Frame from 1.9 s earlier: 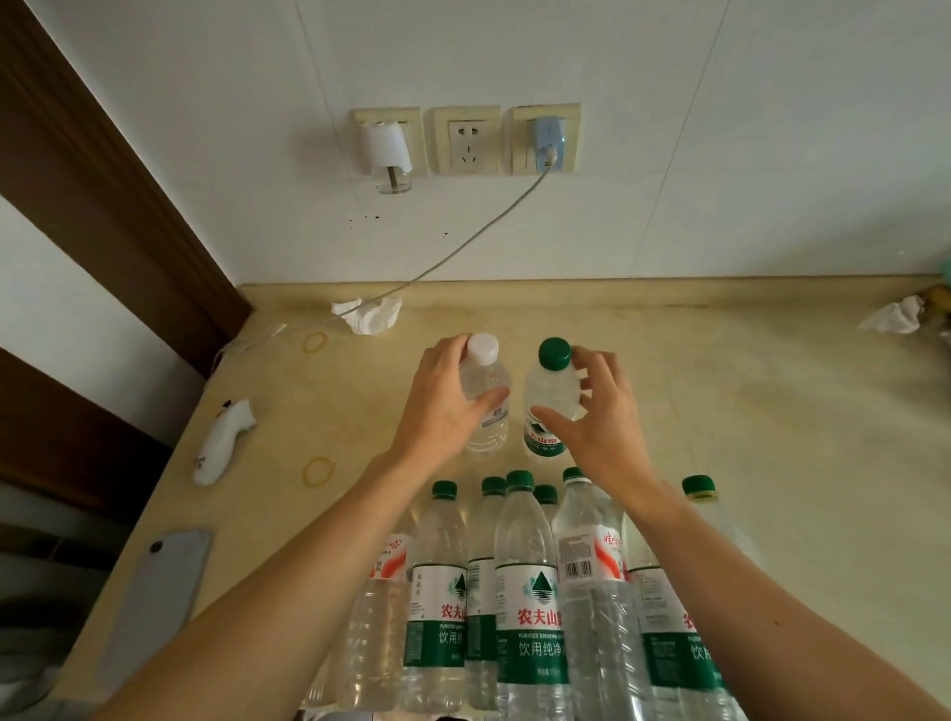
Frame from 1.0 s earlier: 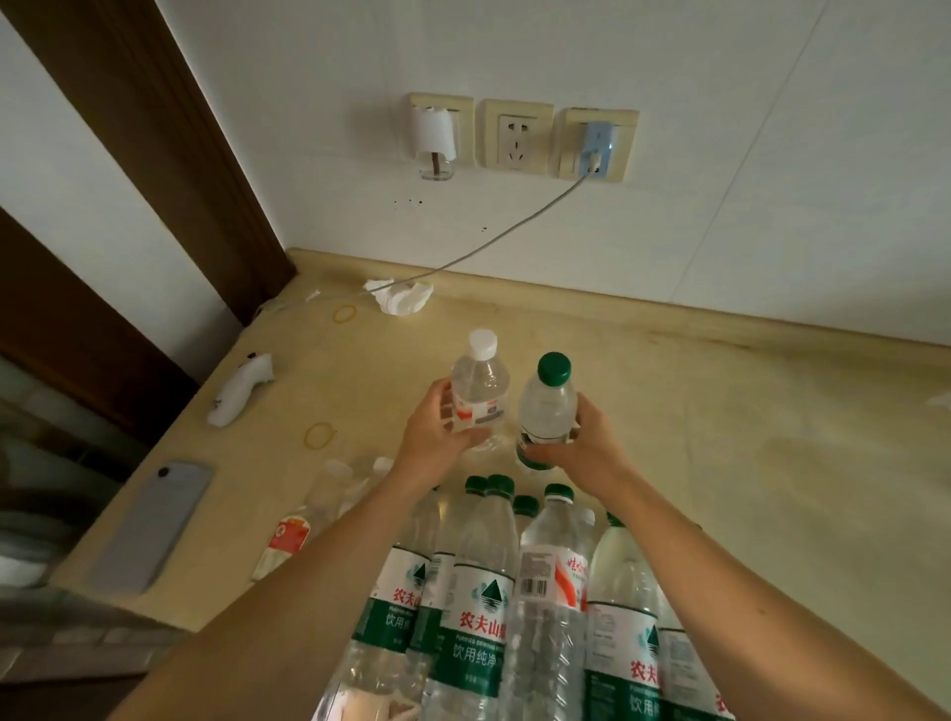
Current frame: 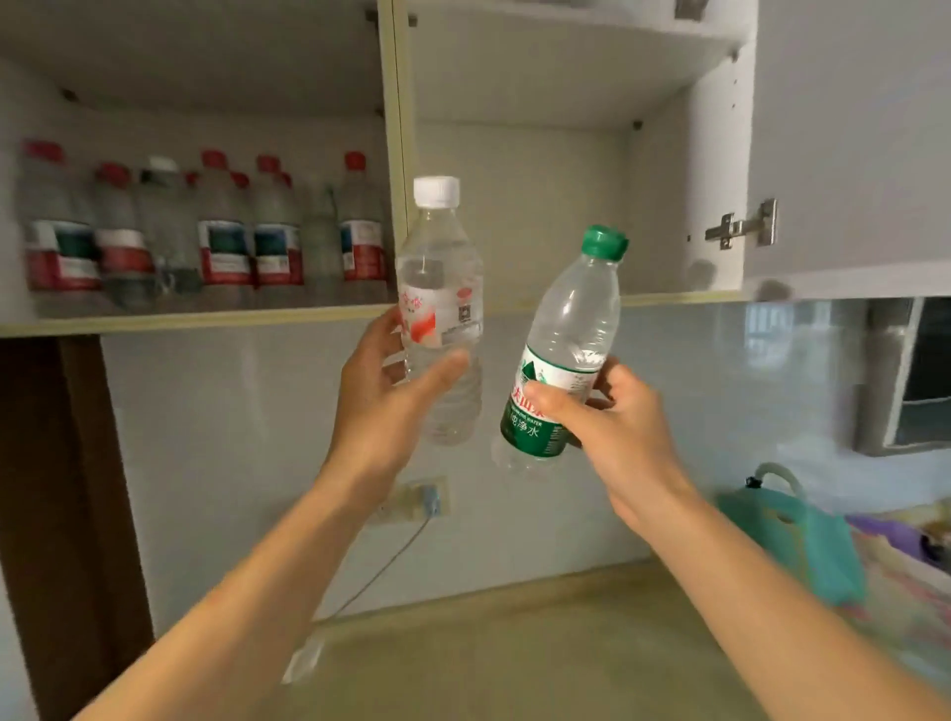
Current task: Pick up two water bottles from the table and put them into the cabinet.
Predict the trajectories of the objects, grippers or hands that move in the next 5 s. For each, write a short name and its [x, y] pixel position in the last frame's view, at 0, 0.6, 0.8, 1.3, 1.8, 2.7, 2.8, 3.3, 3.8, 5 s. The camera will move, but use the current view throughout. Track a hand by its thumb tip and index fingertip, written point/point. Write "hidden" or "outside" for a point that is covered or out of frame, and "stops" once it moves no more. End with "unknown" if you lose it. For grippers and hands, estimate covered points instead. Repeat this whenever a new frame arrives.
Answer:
white-capped bottle with red and white label: [441, 315] [495, 191] [508, 209] [504, 223] [512, 216] stops
green-capped bottle with green label: [560, 354] [585, 195] [573, 209] [554, 222] stops
green-capped bottle with green label: outside outside outside outside outside outside outside outside outside [552, 653]
green-label bottle with yellow neck ring: outside outside outside outside outside outside outside outside outside [592, 651]
left hand: [464, 348]/[427, 303] [513, 201]/[487, 190] [519, 215]/[496, 209] [515, 227]/[493, 226] [515, 227]/[484, 220] [489, 566]/[495, 605] [499, 622]/[499, 655] outside [554, 708]/[563, 700] [548, 632]/[540, 606]
right hand: [527, 397]/[548, 363] [552, 217]/[573, 205] [548, 218]/[559, 214] [534, 231]/[538, 234] [553, 219]/[573, 210] [572, 574]/[582, 604] [571, 630]/[584, 658] outside [583, 685]/[590, 710] [579, 658]/[586, 611]

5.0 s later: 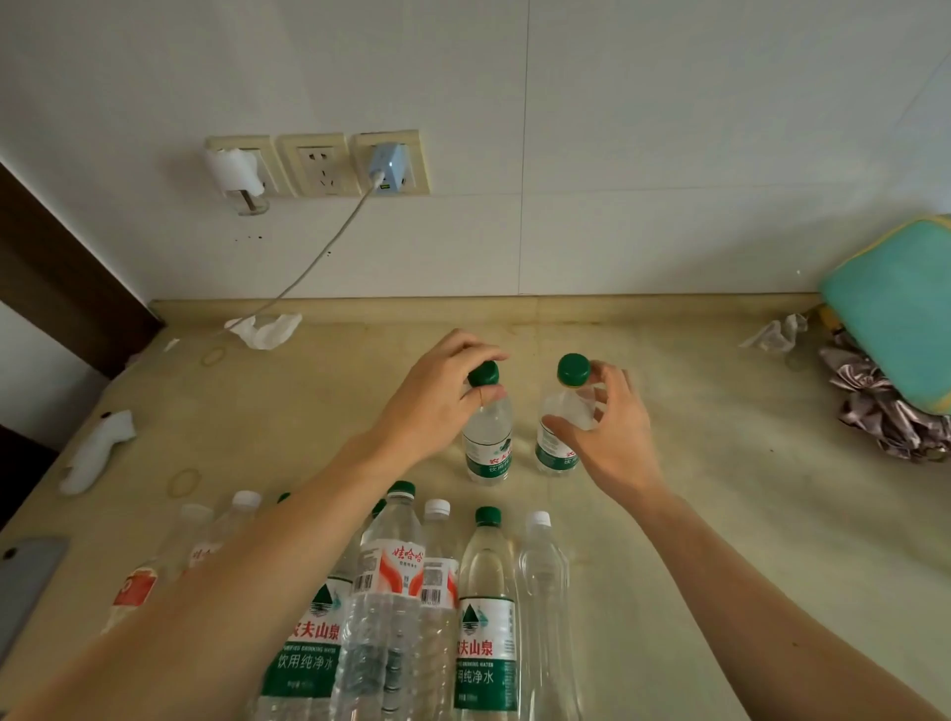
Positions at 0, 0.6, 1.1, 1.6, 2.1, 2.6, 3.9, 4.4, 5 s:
green-capped bottle with green label: [486, 424] [486, 425] [467, 368] hidden hidden hidden hidden hidden hidden
green-label bottle with yellow neck ring: [565, 416] [567, 416] [574, 356] hidden hidden hidden outside stops
left hand: [501, 390]/[503, 354] [509, 458]/[474, 406] [502, 409]/[466, 362] unknown
right hand: [544, 418]/[580, 366] [544, 455]/[579, 409] [544, 409]/[589, 360] unknown

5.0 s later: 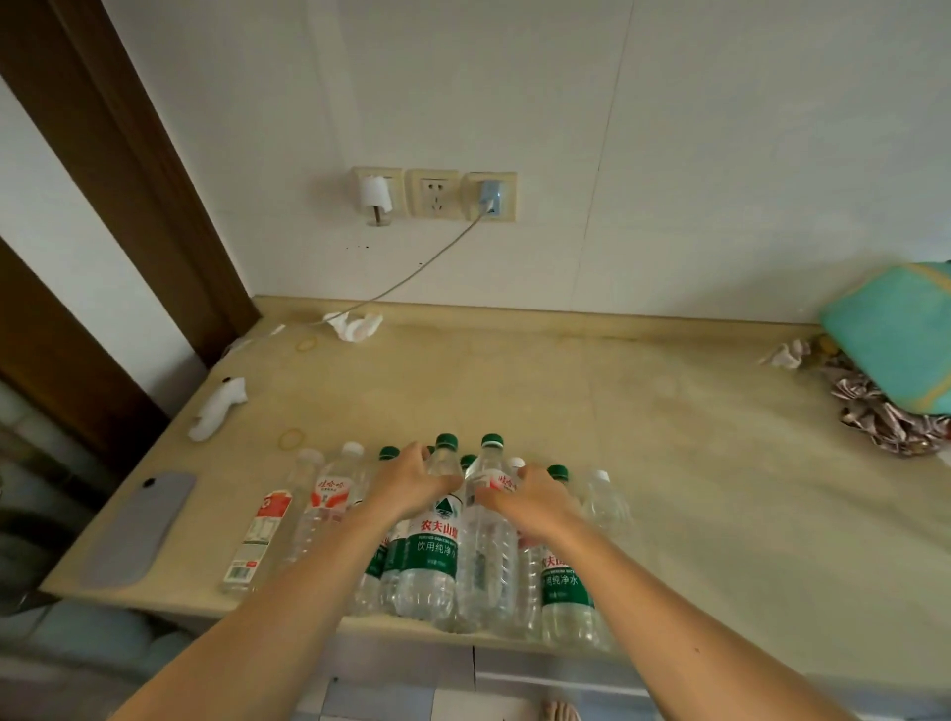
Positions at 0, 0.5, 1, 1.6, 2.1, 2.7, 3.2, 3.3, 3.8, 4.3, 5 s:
green-capped bottle with green label: [432, 532] [432, 528] [497, 412] [569, 396] [569, 402] [567, 399] [631, 241] [668, 161] hidden outside outside
green-capped bottle with red and white label: [487, 532] [490, 529] [575, 401] [633, 383] [640, 388] [633, 401] [754, 262] [826, 177] hidden outside outside
left hand: [460, 476]/[428, 452] [456, 477]/[445, 457] [525, 386]/[507, 347] [604, 391]/[577, 350] [604, 408]/[575, 369] [601, 420]/[572, 395] [661, 288]/[634, 244] [701, 213]/[665, 167] unknown
right hand: [468, 483]/[510, 467] [475, 493]/[498, 487] [570, 391]/[600, 361] [623, 393]/[655, 359] [627, 407]/[660, 363] [614, 437]/[633, 402] [690, 312]/[719, 285] [740, 246]/[765, 216] outside outside outside

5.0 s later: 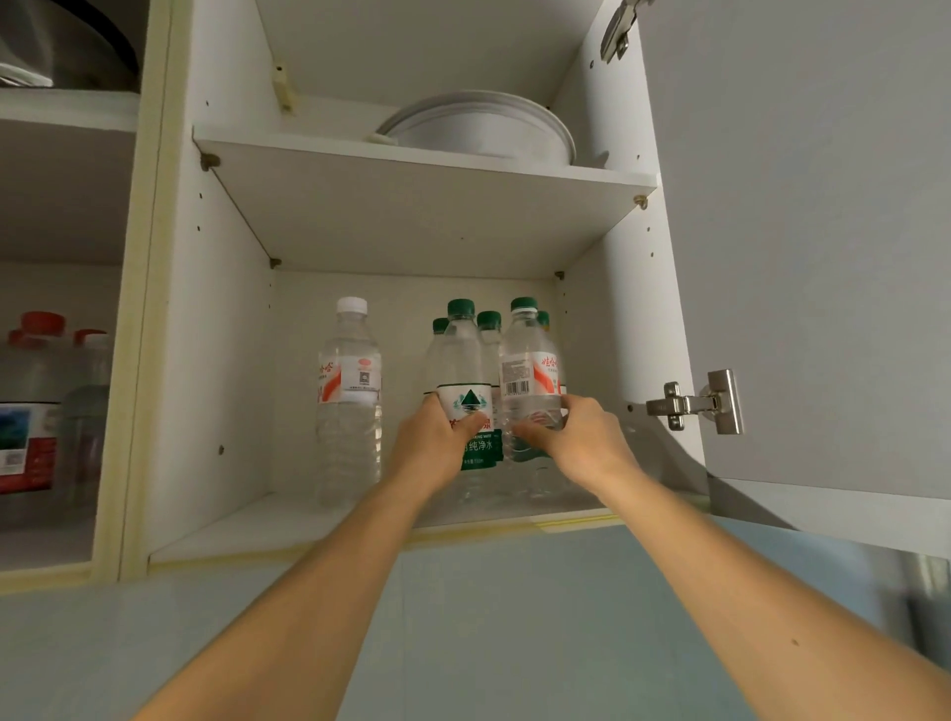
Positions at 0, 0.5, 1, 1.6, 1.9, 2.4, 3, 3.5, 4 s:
green-capped bottle with red and white label: [532, 398] [533, 400] [521, 430] stops
left hand: [480, 409]/[458, 408] [475, 430]/[458, 413] [403, 545]/[406, 548] outside outside outside outside outside outside
right hand: [513, 423]/[528, 410] [515, 431]/[535, 421] [519, 606]/[518, 564] outside outside outside outside outside outside

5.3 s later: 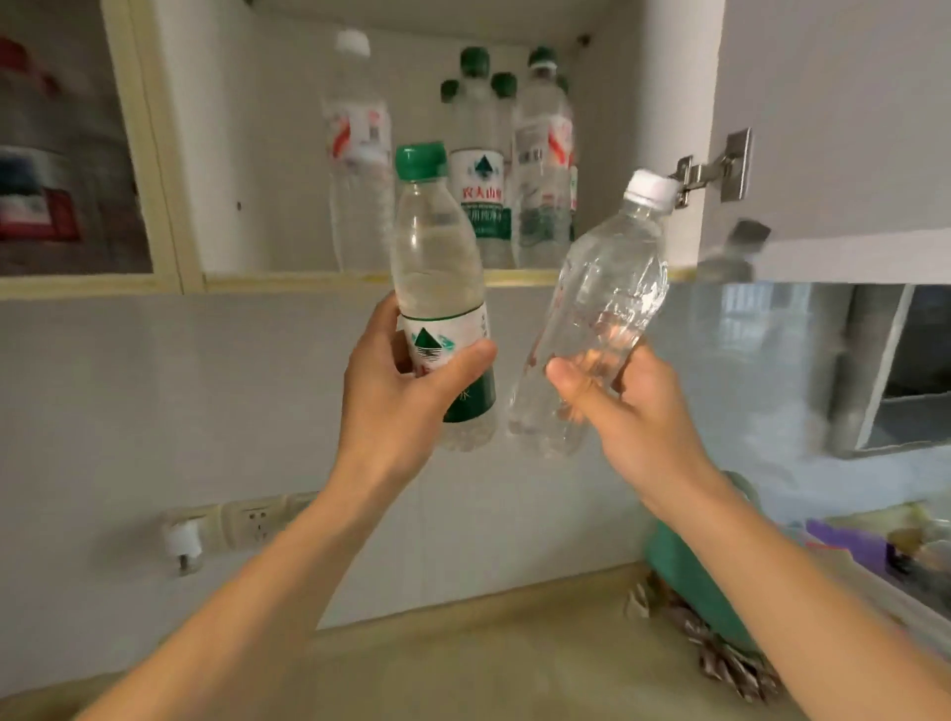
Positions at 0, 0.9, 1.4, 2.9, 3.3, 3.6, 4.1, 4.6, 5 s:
white-capped bottle with red and white label: [360, 156] [360, 156] [360, 156] [352, 166] [328, 170] [323, 164] [315, 179] [305, 183] [305, 182]
green-label bottle with yellowish tint: [443, 300] [449, 143] [490, 163] [433, 163] [384, 169] [370, 172] [356, 187] [345, 190] [346, 189]
clear unlabeled bottle with white cap: [591, 317] [550, 160] [554, 175] [557, 161] stops
left hand: [486, 348]/[446, 297] [479, 172]/[449, 158] [514, 182]/[481, 171] [372, 223]/[345, 193] [338, 227]/[326, 208] [341, 235]/[291, 126] [325, 243]/[321, 125] [312, 242]/[306, 116] [307, 210]/[294, 117]
right hand: [551, 364]/[567, 357] [529, 170]/[547, 158] [530, 187]/[565, 179] [422, 228]/[445, 196] [378, 234]/[389, 212] [369, 239]/[379, 215] [359, 243]/[366, 224] [342, 243]/[353, 224] [347, 242]/[359, 220]

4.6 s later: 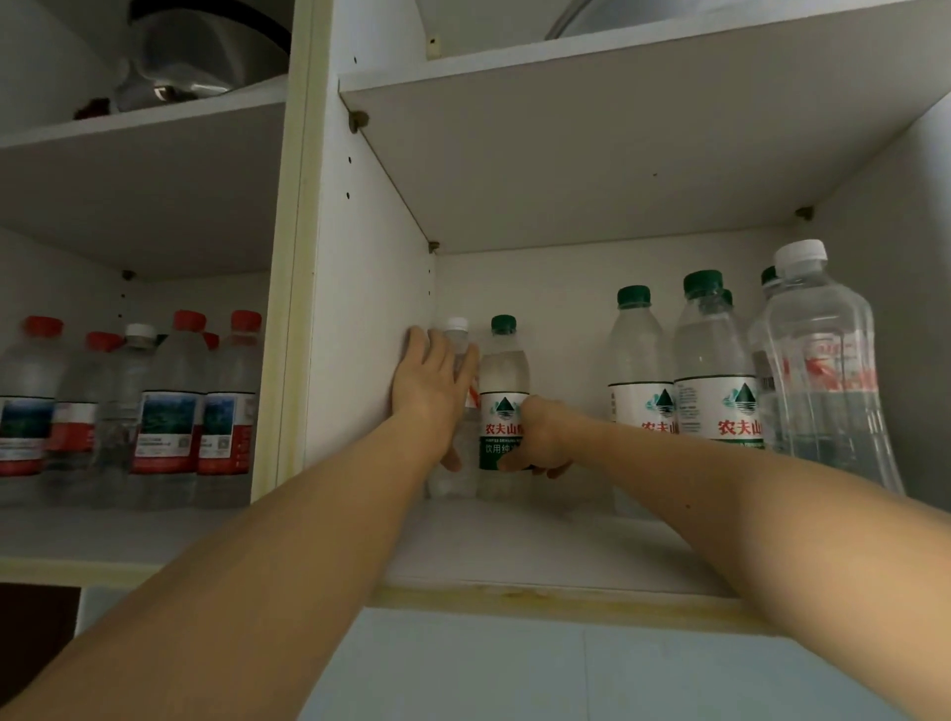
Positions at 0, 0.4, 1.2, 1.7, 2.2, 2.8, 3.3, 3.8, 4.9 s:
green-capped bottle with green label: [642, 397] [642, 397] [642, 397] [663, 395] [651, 398] [629, 395] [564, 399] [572, 404] [549, 406]
green-capped bottle with green label: [718, 394] [718, 394] [718, 394] [718, 394] [718, 394] [709, 400] [628, 401] [619, 404] [606, 403]
clear unlabeled bottle with white cap: [826, 375] [826, 375] [826, 375] [829, 396] [913, 393] [913, 372] stops
left hand: [462, 463]/[468, 335] [460, 428]/[456, 337] [661, 394]/[601, 334] [692, 420]/[630, 375] [684, 422]/[626, 379] [660, 427]/[616, 376] [598, 434]/[546, 381] [566, 466]/[563, 319] [565, 459]/[562, 338]
right hand: [495, 466]/[511, 440] [502, 465]/[517, 436] [769, 402]/[845, 259] [764, 442]/[850, 336] [839, 448]/outside [684, 451]/[743, 379] [627, 460]/[641, 430] [616, 463]/[632, 418] [606, 462]/[629, 424]

